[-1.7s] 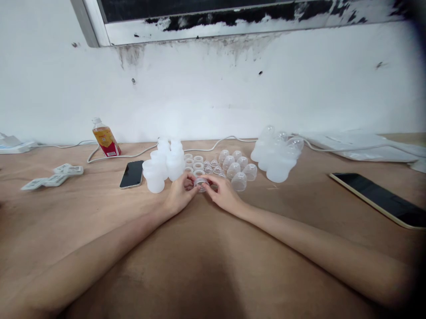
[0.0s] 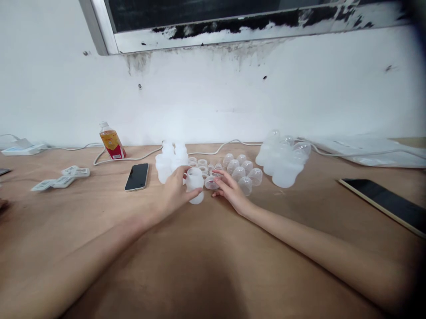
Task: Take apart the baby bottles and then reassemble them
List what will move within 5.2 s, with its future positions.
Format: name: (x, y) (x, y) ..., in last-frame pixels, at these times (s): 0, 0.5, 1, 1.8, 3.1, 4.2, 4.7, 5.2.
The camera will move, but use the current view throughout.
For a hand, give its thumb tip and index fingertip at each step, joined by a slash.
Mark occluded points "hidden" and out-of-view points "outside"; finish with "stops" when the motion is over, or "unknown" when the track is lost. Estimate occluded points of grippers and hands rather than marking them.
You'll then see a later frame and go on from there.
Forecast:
clear screw ring with nipple: (212, 183) (211, 182) (213, 180) (214, 182) (212, 186) (215, 190) (205, 176) (204, 177)
clear dome cap: (245, 186) (245, 186) (245, 186) hidden hidden hidden (226, 195) (219, 180)
left hand: (198, 189)/(189, 171) (201, 191)/(193, 181) (202, 196)/(199, 178) (199, 192)/(201, 184) (200, 198)/(199, 178) (199, 199)/(203, 183) (197, 191)/(191, 176) (197, 191)/(192, 176)
right hand: (215, 178)/(212, 172) (215, 179)/(213, 172) (216, 185)/(216, 175) (215, 191)/(210, 176) (213, 194)/(208, 184) (209, 186)/(219, 201) (221, 194)/(223, 190) (223, 174)/(219, 175)

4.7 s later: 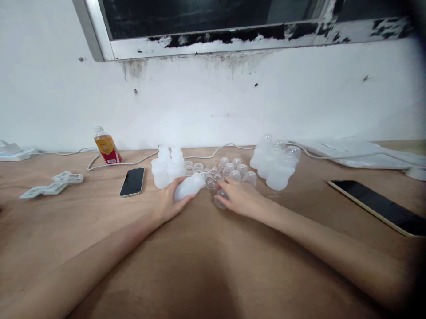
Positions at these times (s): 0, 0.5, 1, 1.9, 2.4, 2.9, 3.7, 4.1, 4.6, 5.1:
clear screw ring with nipple: (201, 180) (200, 181) (203, 184) (208, 191) (212, 185) hidden hidden hidden hidden hidden
frosted baby bottle body: (188, 188) (187, 188) (190, 190) (190, 203) (195, 200) hidden hidden (291, 186) stops
clear dome cap: (222, 198) (214, 184) (215, 181) (215, 190) (220, 182) hidden hidden (309, 165) stops
left hand: (193, 195)/(187, 180) (193, 195)/(188, 180) (194, 198)/(190, 180) (200, 202)/(199, 197) (196, 194)/(201, 189) (197, 199)/(196, 191) (197, 200)/(197, 193) (199, 219)/(201, 194) (200, 218)/(201, 194) (202, 201)/(204, 185)
right hand: (216, 198)/(218, 193) (218, 178)/(215, 179) (222, 177)/(219, 175) (211, 198)/(210, 185) (216, 196)/(208, 178) unknown

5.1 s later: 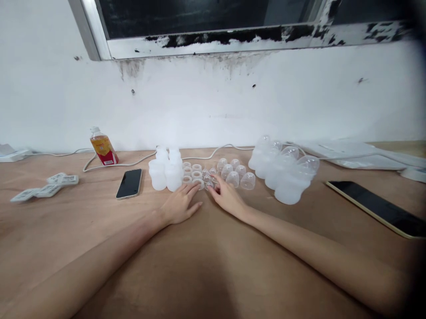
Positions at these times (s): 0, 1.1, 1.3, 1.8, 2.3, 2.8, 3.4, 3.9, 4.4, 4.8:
clear screw ring: (198, 183) (192, 190) (193, 190) (195, 192) (195, 192) (200, 196) (203, 196) (204, 196) (203, 196) (199, 194)
clear silicone nipple: (210, 183) (211, 186) (209, 185) (202, 187) (198, 192) (201, 196) (203, 200) (203, 200) (203, 199) (199, 196)
left hand: (201, 203)/(203, 186) (194, 197)/(192, 185) (195, 198)/(192, 185) (196, 200)/(194, 186) (198, 201)/(198, 187) (198, 202)/(199, 187) (198, 197)/(200, 196) (198, 198)/(200, 196) (197, 200)/(199, 198) (199, 194)/(196, 194)
right hand: (210, 187)/(208, 176) (209, 191)/(207, 181) (211, 189)/(206, 181) (210, 193)/(204, 191) (204, 202)/(194, 199) (204, 193)/(199, 191) (203, 198)/(200, 195) (203, 200)/(199, 197) (202, 199)/(197, 195) (202, 193)/(199, 185)

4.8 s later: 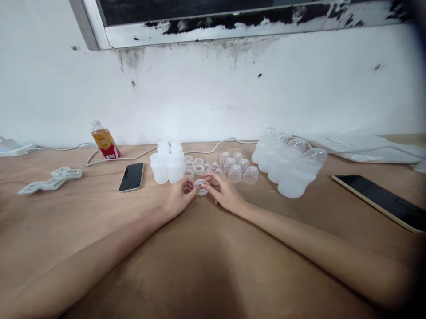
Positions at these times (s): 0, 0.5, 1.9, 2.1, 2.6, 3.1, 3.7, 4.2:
left hand: (201, 188)/(197, 187) (199, 189)/(197, 190) (199, 193)/(194, 190) (198, 193)/(193, 191) (195, 194)/(195, 192) (197, 194)/(195, 192) (196, 191)/(195, 190) (197, 188)/(196, 189)
right hand: (204, 186)/(201, 179) (204, 188)/(200, 189) (203, 193)/(195, 184) (203, 192)/(193, 184) (205, 192)/(194, 184) (205, 194)/(196, 184) (202, 191)/(195, 182) (202, 186)/(195, 180)

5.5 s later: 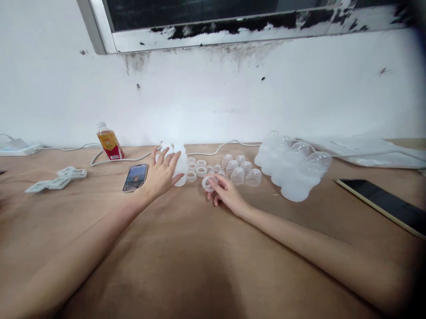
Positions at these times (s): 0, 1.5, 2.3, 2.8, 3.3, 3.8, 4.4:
clear screw ring: (208, 183) (213, 176) (212, 178) stops
clear silicone nipple: (208, 184) (218, 174) (219, 176) (220, 177) stops
frosted baby bottle body: (180, 170) (195, 188) (195, 185) (195, 186) (193, 187) (193, 189) (196, 184)
left hand: (183, 172)/(181, 152) (200, 190)/(200, 183) (201, 191)/(198, 180) (201, 189)/(199, 182) (198, 186)/(200, 184) (197, 185)/(199, 191) (200, 191)/(197, 177)
right hand: (208, 180)/(204, 178) (216, 185)/(211, 168) (211, 184)/(210, 172) (214, 188)/(209, 171) stops

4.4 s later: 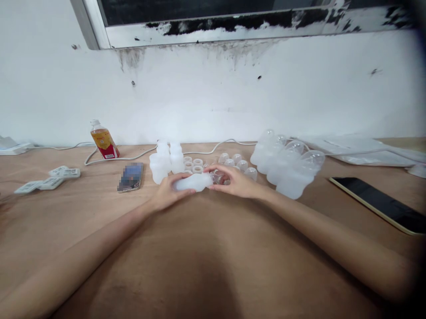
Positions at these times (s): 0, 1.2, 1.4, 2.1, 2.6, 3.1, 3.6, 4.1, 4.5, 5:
clear screw ring: (210, 180) (209, 185) (207, 182) (198, 173) (196, 171) (204, 178) (205, 182) (208, 183) (227, 152) hidden
clear silicone nipple: (216, 179) (214, 180) (214, 180) (204, 170) (201, 166) (210, 174) (212, 179) (216, 179) (235, 146) hidden
frosted baby bottle body: (192, 183) (192, 188) (191, 189) (186, 182) (184, 179) (188, 186) (190, 188) (189, 197) (209, 167) (254, 153)
clear dome cap: (250, 175) (250, 175) (250, 175) (234, 193) (216, 166) (214, 172) (214, 179) (221, 178) (246, 141) (260, 138)
left hand: (195, 191)/(193, 177) (193, 197)/(193, 181) (194, 198)/(190, 181) (190, 188)/(184, 179) (189, 186)/(183, 179) (193, 194)/(189, 183) (196, 196)/(191, 187) (194, 190)/(199, 190) (187, 180)/(197, 181) (191, 184)/(200, 184)
right hand: (211, 188)/(203, 173) (205, 177)/(211, 193) (232, 162)/(235, 163) (237, 197)/(231, 189) (222, 170)/(215, 158) (218, 181)/(207, 166) (216, 187)/(204, 171) (217, 190)/(203, 172) (232, 153)/(228, 136) (252, 141)/(258, 133)

